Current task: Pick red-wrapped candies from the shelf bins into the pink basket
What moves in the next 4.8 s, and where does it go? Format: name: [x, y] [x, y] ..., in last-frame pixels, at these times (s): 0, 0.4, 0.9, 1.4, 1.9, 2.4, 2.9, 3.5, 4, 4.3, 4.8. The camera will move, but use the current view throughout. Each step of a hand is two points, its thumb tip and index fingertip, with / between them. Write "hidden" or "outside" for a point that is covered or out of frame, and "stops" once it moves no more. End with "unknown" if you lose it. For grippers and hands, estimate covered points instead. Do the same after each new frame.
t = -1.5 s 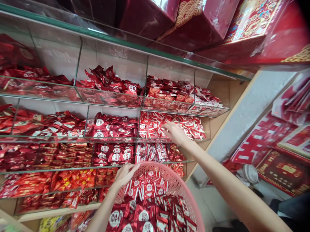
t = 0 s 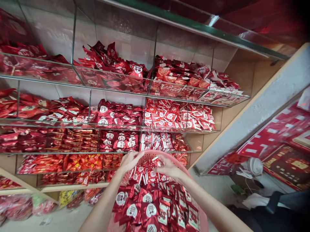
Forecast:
pink plastic basket: [156, 197] [156, 194] [153, 190] [155, 187] [155, 182] [155, 181] [156, 181] [155, 187] stops
red-and-white wrapped candy: hidden hidden hidden hidden hidden hidden [168, 117] [165, 130] [159, 169] [159, 172] [152, 173]

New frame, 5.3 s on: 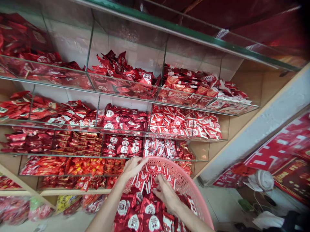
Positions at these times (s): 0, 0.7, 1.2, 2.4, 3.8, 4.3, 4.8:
pink plastic basket: [160, 199] [160, 185] [159, 185] [158, 196] [158, 191] [159, 199] [159, 201]
red-and-white wrapped candy: hidden [166, 121] [172, 123] [167, 177] hidden hidden hidden
red-and-white wrapped candy: hidden hidden hidden hidden [178, 123] [176, 131] [170, 159]
right hand: [153, 188]/[154, 183] [164, 122]/[164, 121] [177, 119]/[175, 122] [165, 182]/[162, 166] [180, 126]/[179, 127] [181, 132]/[180, 134] unknown

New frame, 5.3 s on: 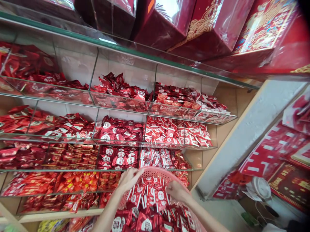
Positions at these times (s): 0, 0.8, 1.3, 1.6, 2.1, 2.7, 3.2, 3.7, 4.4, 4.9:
pink plastic basket: [156, 205] [156, 200] [157, 205] [156, 213] [157, 216] [156, 216] [157, 216] [156, 214] [156, 208] [156, 205]
red-and-white wrapped candy: hidden [163, 135] [164, 131] [164, 156] [168, 192] [158, 197] [160, 189] [158, 189] hidden hidden
right hand: [166, 192]/[171, 195] [163, 127]/[161, 129] [169, 130]/[171, 134] [173, 154]/[172, 156] [169, 182]/[169, 185] [159, 203]/[158, 186] [163, 195]/[160, 184] [161, 194]/[160, 180] [164, 176]/[164, 172] [174, 131]/[171, 129]

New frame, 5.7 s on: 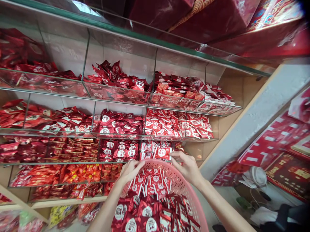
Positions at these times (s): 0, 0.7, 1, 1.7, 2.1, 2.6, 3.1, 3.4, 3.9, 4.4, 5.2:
pink plastic basket: [156, 201] [156, 201] [156, 201] [156, 197] [155, 195] [157, 200] [157, 205] [157, 207] stops
red-and-white wrapped candy: [162, 153] [166, 171] [163, 171] hidden hidden hidden hidden hidden hidden hidden hidden
red-and-white wrapped candy: hidden hidden hidden hidden hidden [162, 127] [164, 170] [163, 182] [160, 187] [160, 189] hidden
right hand: [173, 160]/[170, 157] [168, 170]/[166, 171] [170, 169]/[165, 168] [158, 167]/[157, 167] [158, 128]/[160, 124] [159, 131]/[163, 120] [162, 170]/[162, 167] [165, 175]/[162, 171] [161, 178]/[158, 175] [159, 181]/[159, 181] [147, 187]/[146, 182]

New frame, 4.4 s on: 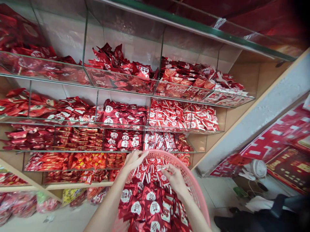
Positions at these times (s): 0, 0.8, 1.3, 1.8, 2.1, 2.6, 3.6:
pink plastic basket: [160, 195] [160, 194] [160, 187] [159, 184] [160, 183] [160, 183] [159, 190]
right hand: [162, 169]/[162, 169] [150, 175]/[149, 170] [155, 167]/[153, 166] [159, 120]/[164, 121] [157, 124]/[163, 120] [178, 115]/[176, 116] unknown

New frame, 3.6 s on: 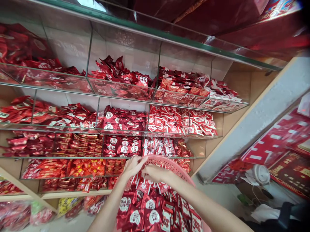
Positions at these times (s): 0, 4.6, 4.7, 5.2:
pink plastic basket: [159, 198] [145, 193] [147, 192] [150, 204]
left hand: [146, 158]/[143, 165] [146, 153]/[139, 161] [149, 152]/[141, 161] [153, 151]/[145, 161]

